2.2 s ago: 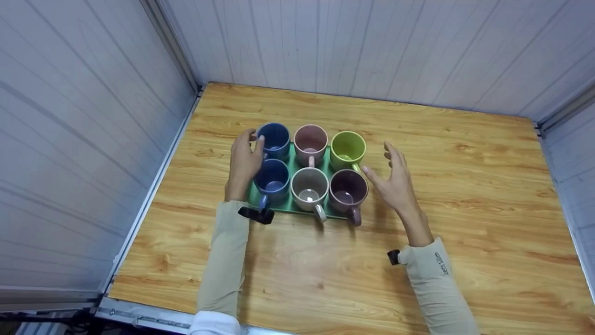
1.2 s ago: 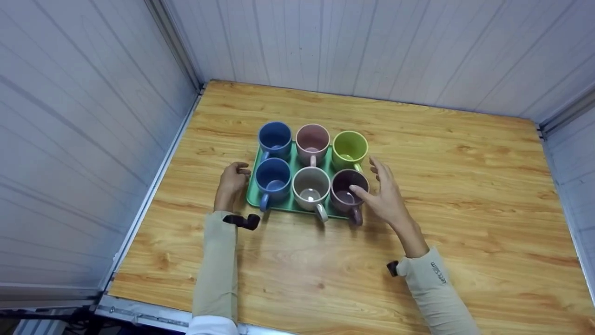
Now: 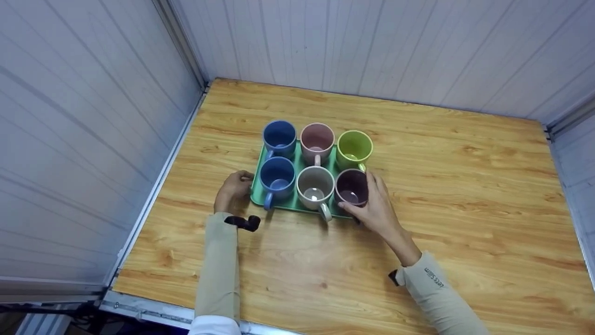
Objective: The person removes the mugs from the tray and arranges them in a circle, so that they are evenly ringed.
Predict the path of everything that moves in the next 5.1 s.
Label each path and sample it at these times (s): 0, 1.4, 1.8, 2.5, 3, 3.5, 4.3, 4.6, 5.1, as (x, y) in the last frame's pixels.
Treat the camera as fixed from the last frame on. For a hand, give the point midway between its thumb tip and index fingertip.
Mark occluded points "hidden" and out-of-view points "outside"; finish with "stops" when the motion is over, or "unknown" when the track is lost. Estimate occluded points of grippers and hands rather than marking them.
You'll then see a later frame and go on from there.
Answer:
purple mug: (352, 191) (415, 179) (437, 172) hidden hidden (439, 165) stops
right hand: (349, 184) (417, 171) (440, 163) unknown

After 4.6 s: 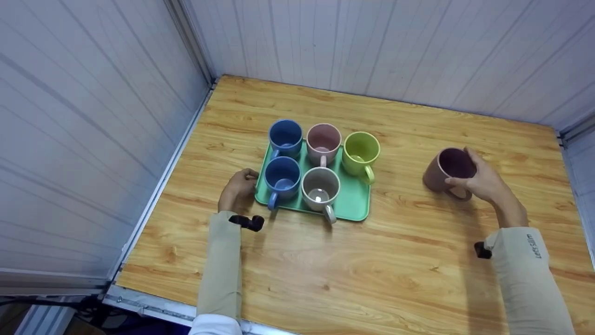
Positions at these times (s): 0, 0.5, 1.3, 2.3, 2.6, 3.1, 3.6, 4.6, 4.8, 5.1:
yellow-green mug: (361, 153) (361, 153) (361, 153) (361, 153) (361, 153) (361, 153) (360, 152) (369, 163) (375, 165) (385, 168)
right hand: (454, 160) (455, 149) (423, 146) (382, 149) (373, 149) (364, 147) (361, 145) (370, 156) (377, 159) (388, 163)

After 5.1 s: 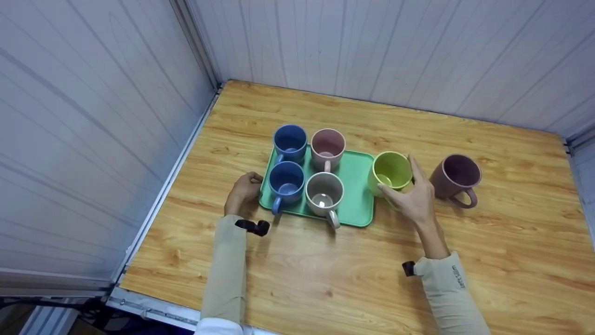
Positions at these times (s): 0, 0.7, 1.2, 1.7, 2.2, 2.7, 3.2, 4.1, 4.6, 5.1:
yellow-green mug: (390, 174) (422, 190) (444, 204) (455, 209) (460, 212) stops
right hand: (392, 168) (428, 184) (449, 198) (462, 205) (467, 208) (471, 208) (472, 208) (477, 205) (468, 196) (436, 188)

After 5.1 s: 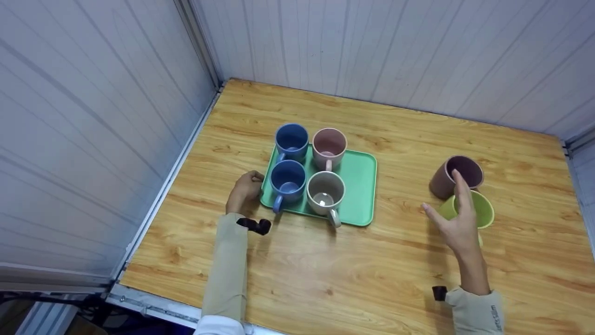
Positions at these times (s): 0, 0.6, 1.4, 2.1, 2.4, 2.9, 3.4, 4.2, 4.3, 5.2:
light grey mug: (325, 193) (325, 193) (325, 193) (325, 192) (325, 192) (331, 193) (347, 194) (391, 204) (396, 205) (427, 225)
right hand: (437, 188) (402, 185) (350, 191) (327, 187) (326, 187) (330, 189) (349, 190) (393, 201) (399, 203) (432, 223)

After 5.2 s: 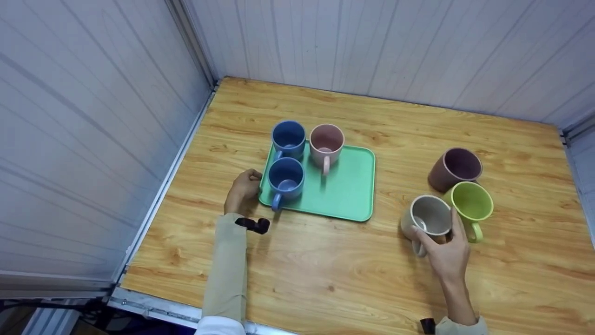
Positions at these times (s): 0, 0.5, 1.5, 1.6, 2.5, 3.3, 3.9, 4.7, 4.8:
light grey mug: (427, 218) (434, 225) (446, 233) (446, 233) (451, 237) (453, 237) (452, 238) (448, 235) (448, 234)
right hand: (432, 216) (440, 223) (451, 231) (451, 232) (455, 234) (458, 236) (458, 235) (451, 232) (452, 232)

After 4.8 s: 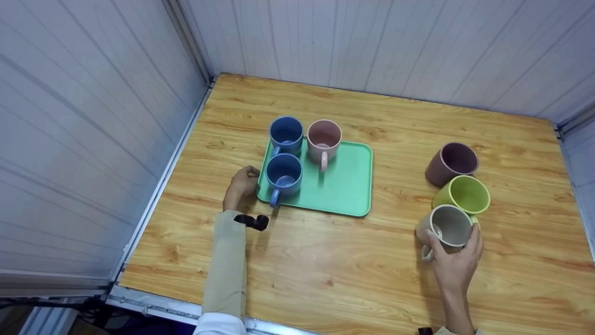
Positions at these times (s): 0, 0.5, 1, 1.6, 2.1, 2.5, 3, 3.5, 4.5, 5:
right hand: (449, 226) (454, 226) (455, 225) (456, 225) (459, 225) (459, 216) (416, 185) (376, 171) (319, 168) (301, 169)

